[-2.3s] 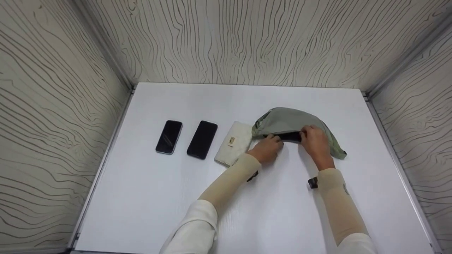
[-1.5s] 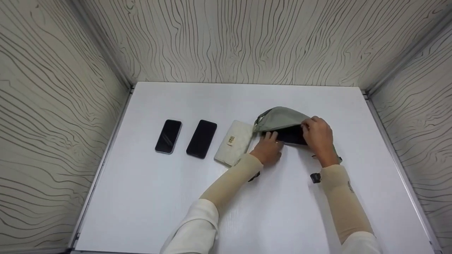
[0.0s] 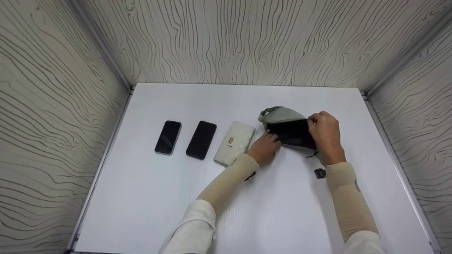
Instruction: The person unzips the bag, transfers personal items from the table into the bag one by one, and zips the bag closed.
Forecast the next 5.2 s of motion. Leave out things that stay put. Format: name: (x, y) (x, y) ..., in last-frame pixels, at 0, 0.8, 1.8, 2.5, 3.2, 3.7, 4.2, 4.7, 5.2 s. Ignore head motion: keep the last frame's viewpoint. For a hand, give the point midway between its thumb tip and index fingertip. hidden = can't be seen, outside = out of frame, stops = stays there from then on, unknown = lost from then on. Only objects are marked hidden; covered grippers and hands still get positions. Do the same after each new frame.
left hand: (282, 153) (277, 139) (264, 131) (258, 128) (251, 129) (246, 130) (244, 136) (242, 140) (242, 143)

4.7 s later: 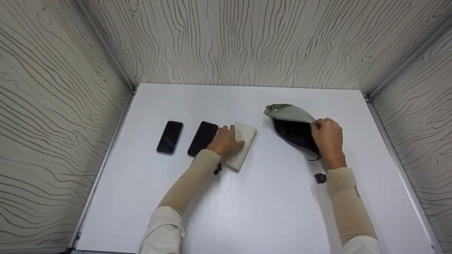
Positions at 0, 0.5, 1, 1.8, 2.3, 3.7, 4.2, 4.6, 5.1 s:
white quilted wallet: (237, 146) (237, 146) (238, 146) (240, 145) (241, 145) (243, 145) (245, 143) (250, 142) (253, 142)
left hand: (243, 140) (243, 143) (244, 146) (245, 142) (245, 140) (249, 140) (252, 138) (254, 136) (259, 138)

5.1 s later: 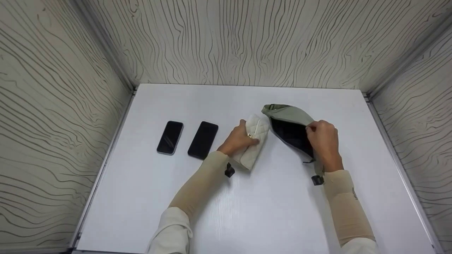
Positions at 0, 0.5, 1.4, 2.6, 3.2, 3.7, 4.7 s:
white quilted wallet: (252, 143) (255, 142) (262, 143) (268, 144) (271, 144) (274, 144) (278, 144)
left hand: (259, 139) (262, 140) (269, 140) (273, 140) (276, 140) (278, 141) (280, 140)

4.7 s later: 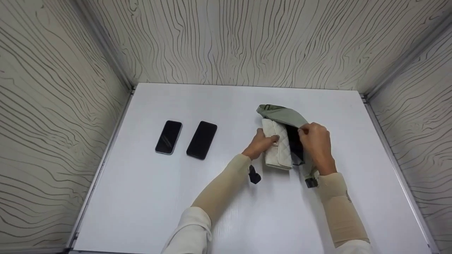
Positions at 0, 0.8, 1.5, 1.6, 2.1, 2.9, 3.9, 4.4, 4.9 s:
right hand: (306, 136) (304, 136) (303, 137) (302, 137) (300, 137) (298, 138) (295, 139) stops

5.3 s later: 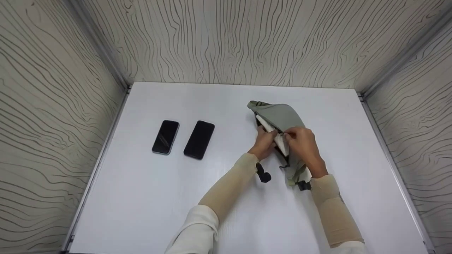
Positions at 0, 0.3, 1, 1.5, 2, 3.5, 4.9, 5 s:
sage green waist bag: (284, 129) (283, 130) (281, 134) (281, 136) (277, 138) (277, 140) stops
white quilted wallet: (274, 135) (273, 135) (272, 134) (269, 133) (266, 132) (269, 134) (270, 140) (270, 140)
left hand: (276, 133) (278, 135) (281, 136) (280, 137) (278, 138) (279, 143) (276, 152) (275, 152)
right hand: (290, 139) (289, 139) (286, 139) (282, 141) stops

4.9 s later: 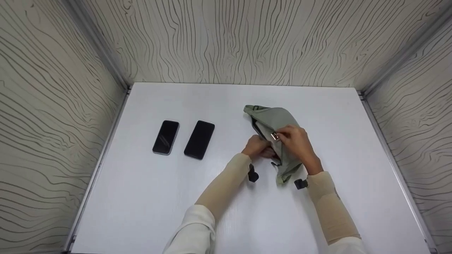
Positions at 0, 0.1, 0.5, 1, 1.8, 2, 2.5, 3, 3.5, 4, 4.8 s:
left hand: (276, 151) (275, 151) (272, 150) (268, 145) (262, 138) (261, 135) (257, 130) (252, 127) (245, 125) (239, 123) (228, 120)

